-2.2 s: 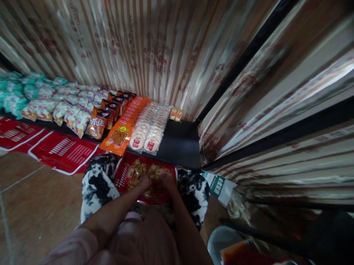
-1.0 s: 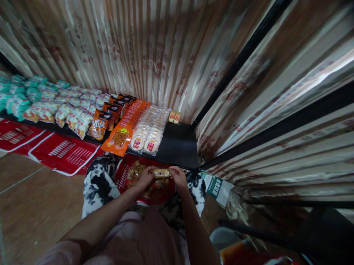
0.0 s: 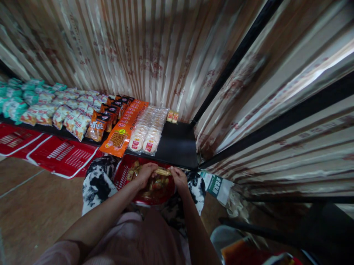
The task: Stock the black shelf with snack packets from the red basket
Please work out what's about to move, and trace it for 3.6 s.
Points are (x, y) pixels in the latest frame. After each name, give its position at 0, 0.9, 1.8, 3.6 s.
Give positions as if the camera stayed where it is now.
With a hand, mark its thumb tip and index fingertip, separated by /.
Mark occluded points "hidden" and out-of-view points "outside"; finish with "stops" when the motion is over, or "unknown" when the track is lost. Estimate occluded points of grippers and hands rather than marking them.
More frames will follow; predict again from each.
small yellow snack packet with red label: (162, 172) (163, 169) (165, 172) (173, 157)
right hand: (171, 167)/(168, 170) (169, 171)/(167, 165) (172, 166)/(169, 165) (173, 161)/(174, 159)

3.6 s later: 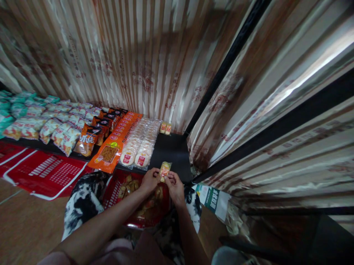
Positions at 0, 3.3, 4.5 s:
small yellow snack packet with red label: (165, 171) (177, 131) (175, 129)
left hand: (162, 176)/(162, 174) (175, 137)/(176, 136) (173, 136)/(176, 135)
right hand: (165, 176)/(166, 174) (174, 139)/(180, 133) (174, 140)/(175, 135)

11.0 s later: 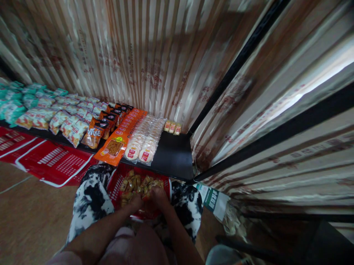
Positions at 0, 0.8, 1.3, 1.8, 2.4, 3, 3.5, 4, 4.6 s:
small yellow snack packet with red label: hidden (154, 187) (158, 184) (160, 180) (163, 175) (168, 169) (171, 160) (174, 153) (176, 145)
right hand: (152, 191)/(151, 194) (161, 181)/(158, 180) (165, 178)/(161, 178) (170, 177)/(167, 174) (168, 176)/(167, 172) (171, 171)/(170, 167) (173, 165)/(174, 160) (176, 157)/(176, 153) (178, 148)/(178, 145)

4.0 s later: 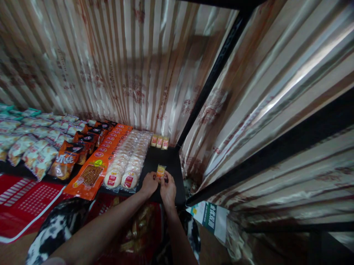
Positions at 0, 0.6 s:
small yellow snack packet with red label: (160, 172) (163, 162)
left hand: (157, 178)/(159, 177) (161, 166)/(162, 166)
right hand: (163, 177)/(163, 172) (166, 166)/(165, 162)

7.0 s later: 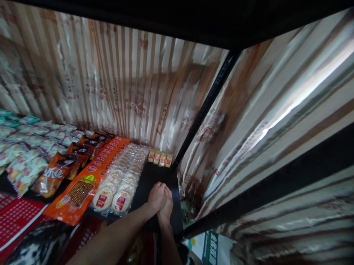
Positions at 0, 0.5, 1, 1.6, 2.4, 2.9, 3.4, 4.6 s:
right hand: (163, 193)/(162, 187) (155, 214)/(156, 205) (154, 218)/(154, 210) (163, 172)/(168, 164) (162, 166)/(165, 160) (162, 167)/(164, 160) (161, 167)/(163, 159) (161, 174)/(164, 167)

